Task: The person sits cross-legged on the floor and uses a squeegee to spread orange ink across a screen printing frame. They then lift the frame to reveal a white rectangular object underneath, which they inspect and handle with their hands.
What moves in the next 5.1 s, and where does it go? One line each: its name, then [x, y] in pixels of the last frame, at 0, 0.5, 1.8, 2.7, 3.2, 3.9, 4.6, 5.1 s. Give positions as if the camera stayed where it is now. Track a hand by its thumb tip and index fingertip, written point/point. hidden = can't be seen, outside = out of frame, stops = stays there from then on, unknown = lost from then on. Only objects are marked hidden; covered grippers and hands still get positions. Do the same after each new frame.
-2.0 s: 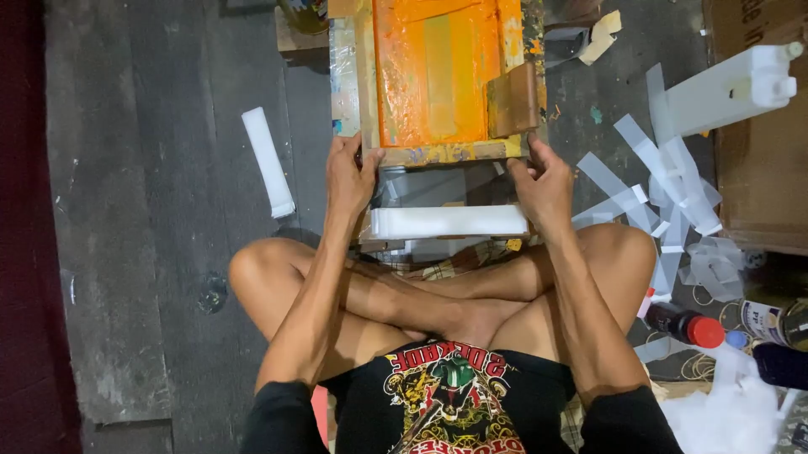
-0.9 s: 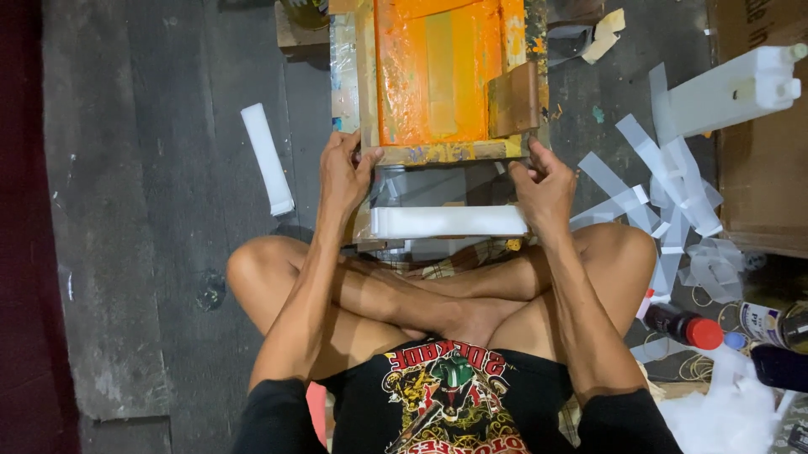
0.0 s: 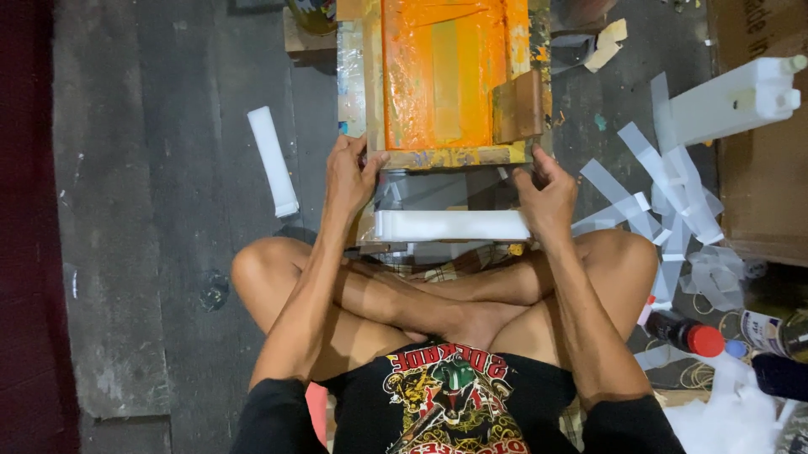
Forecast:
wooden squeegee: [518, 107] [512, 96] [450, 126] [452, 47] [442, 57] [451, 122] [451, 67] [443, 61]
wooden screen printing frame with orange ink: [447, 76] [444, 61] stops
left hand: [386, 154]/[370, 134] [416, 114]/[400, 86] [419, 141]/[420, 130] [423, 62]/[420, 40] [414, 66]/[419, 41] [437, 141]/[416, 134] [432, 89]/[419, 66] [410, 64]/[418, 45]
right hand: [518, 170]/[538, 145] [522, 108]/[534, 98] [465, 132]/[470, 90] [460, 61]/[472, 35] [468, 51]/[458, 41] [463, 136]/[468, 100] [461, 81]/[477, 58] [467, 59]/[468, 47]

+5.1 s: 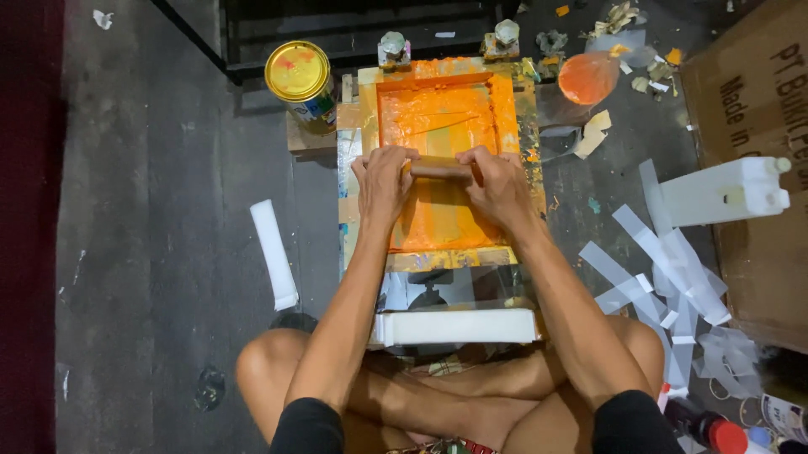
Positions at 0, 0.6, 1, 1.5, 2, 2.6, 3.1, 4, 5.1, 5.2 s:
wooden squeegee: [441, 172] [450, 248] [451, 247] [443, 169] [440, 169] [452, 252] [446, 209] [438, 182] [445, 219] [444, 203]
left hand: [409, 173]/[416, 159] [419, 254]/[421, 244] [418, 256]/[422, 243] [418, 191]/[413, 175] [408, 177]/[414, 162] [421, 257]/[423, 251] [422, 231]/[413, 215] [409, 187]/[409, 175] [420, 236]/[416, 222] [421, 222]/[414, 208]
right hand: [464, 174]/[464, 166] [469, 261]/[473, 240] [464, 257]/[470, 238] [458, 181]/[465, 160] [469, 174]/[461, 161] [472, 264]/[474, 253] [465, 223]/[477, 196] [475, 183]/[459, 181] [460, 231]/[472, 218] [459, 219]/[473, 202]

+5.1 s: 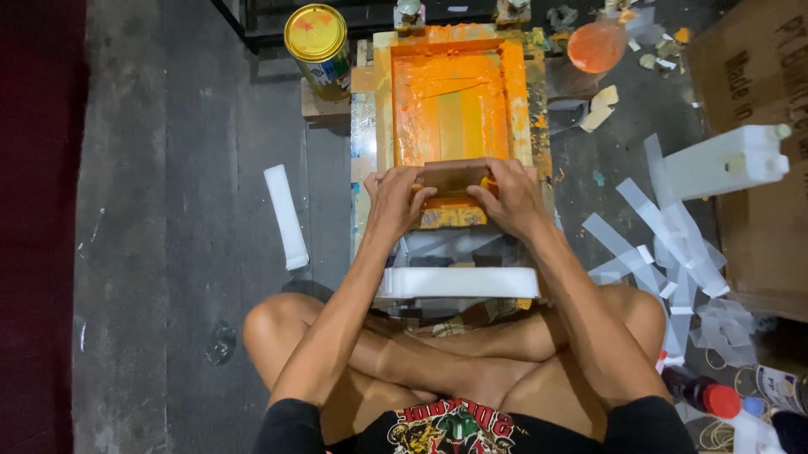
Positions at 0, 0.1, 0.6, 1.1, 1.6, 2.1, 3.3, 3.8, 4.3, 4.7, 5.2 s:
wooden squeegee: [454, 175] [454, 162] [452, 110] [454, 166] [456, 197] [455, 165] [454, 194] [455, 181] [451, 112] [451, 130] [457, 200]
left hand: [430, 192]/[427, 178] [431, 179]/[425, 165] [422, 115]/[427, 99] [424, 174]/[426, 160] [427, 211]/[427, 199] [429, 180]/[423, 169] [427, 205]/[428, 195] [432, 201]/[422, 188] [426, 127]/[422, 114] [420, 132]/[427, 119] [425, 207]/[428, 202]
right hand: [469, 186]/[481, 175] [469, 175]/[482, 160] [476, 107]/[474, 99] [477, 167]/[476, 159] [478, 211]/[480, 198] [472, 173]/[477, 160] [470, 206]/[472, 192] [468, 199]/[480, 176] [464, 124]/[475, 105] [473, 128]/[472, 117] [478, 198]/[475, 192]

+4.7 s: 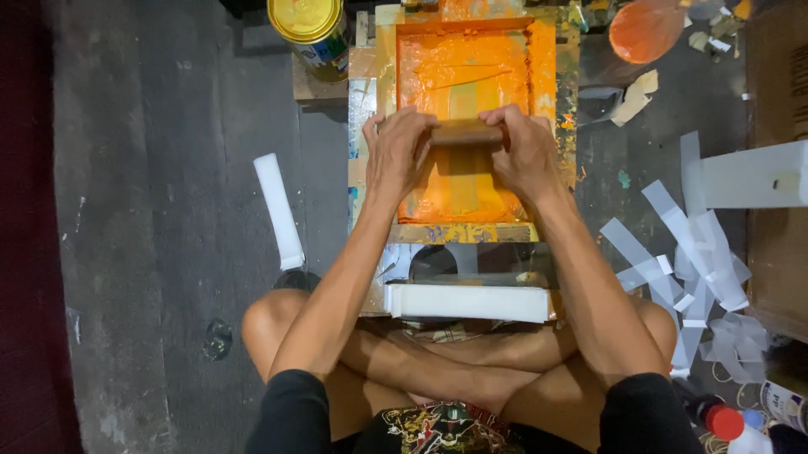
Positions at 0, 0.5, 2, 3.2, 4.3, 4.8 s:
wooden squeegee: [465, 132] [470, 237] [467, 154] [547, 226] [556, 218] [556, 218]
left hand: [429, 137]/[438, 124] [432, 225]/[435, 220] [433, 159]/[437, 152] [439, 234]/[423, 201] [424, 137]/[431, 115] [427, 172]/[433, 148]
right hand: [491, 135]/[490, 125] [492, 224]/[490, 220] [501, 153]/[493, 147] [538, 221]/[577, 205] [478, 132]/[471, 139] [490, 180]/[499, 191]

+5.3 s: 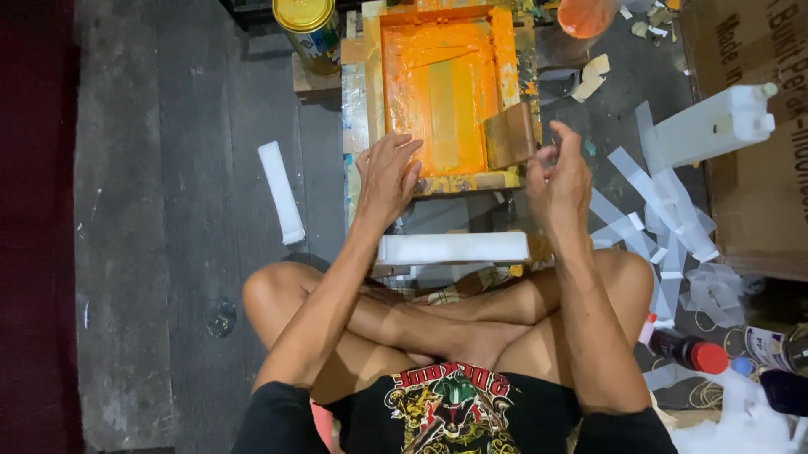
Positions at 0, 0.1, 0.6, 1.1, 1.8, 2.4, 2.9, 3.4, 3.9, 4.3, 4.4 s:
wooden screen printing frame with orange ink: [443, 96] [443, 96] [445, 98] [448, 75] [447, 84] [442, 99] [443, 110] stops
translucent white plastic strip: hidden hidden hidden [449, 177] [440, 208] [416, 174] [295, 194] [245, 171] [276, 186] stops
left hand: [419, 164]/[421, 147] [418, 166]/[419, 148] [395, 203]/[376, 175] [384, 158]/[358, 136] [386, 168]/[361, 149] [362, 208]/[339, 191] [284, 208]/[279, 202] [249, 199]/[240, 184] [285, 219]/[273, 207] stops
right hand: [532, 167]/[552, 128] [534, 173]/[554, 138] [521, 202]/[539, 177] [450, 218]/[456, 211] [475, 220]/[466, 222] [445, 178]/[438, 164] [302, 234]/[279, 230] [266, 202]/[276, 184] [292, 213]/[294, 204] [294, 221]/[295, 213] [296, 218]/[296, 211]

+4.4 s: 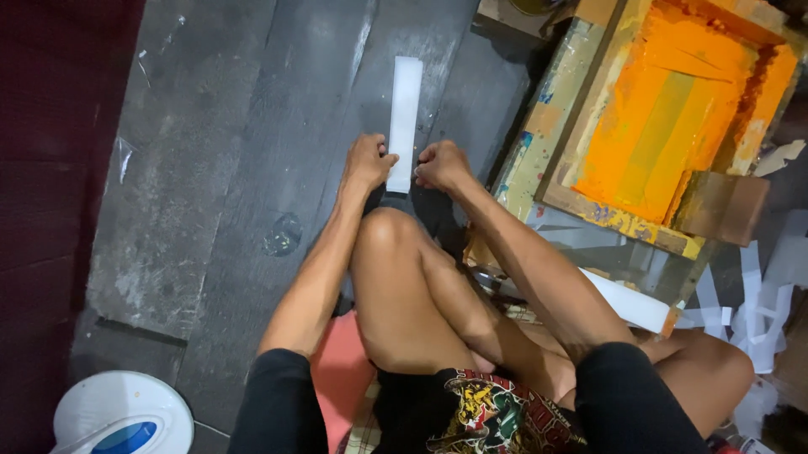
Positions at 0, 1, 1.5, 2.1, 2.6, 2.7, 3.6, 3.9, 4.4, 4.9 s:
translucent white plastic strip: [404, 122] [434, 142] stops
translucent white plastic strip: hidden [601, 297] [610, 300] [617, 304] [682, 290] [706, 276] [698, 298] [670, 297] [638, 283] [664, 290]
left hand: [394, 156]/[383, 141] [582, 291]/[588, 269] [596, 292]/[596, 281] [597, 293]/[596, 282] [632, 277]/[629, 281] [639, 276]/[639, 280] [638, 310]/[631, 314] [618, 307]/[610, 304] [589, 288]/[579, 281] [636, 271]/[646, 248]
right hand: [421, 172]/[420, 161] [626, 314]/[640, 296] [633, 311]/[651, 296] [645, 314]/[656, 302] [741, 310]/[755, 293] [756, 292]/[772, 274] [748, 292]/[728, 296] [721, 314]/[644, 271] [696, 285]/[688, 282] [713, 300]/[762, 276]

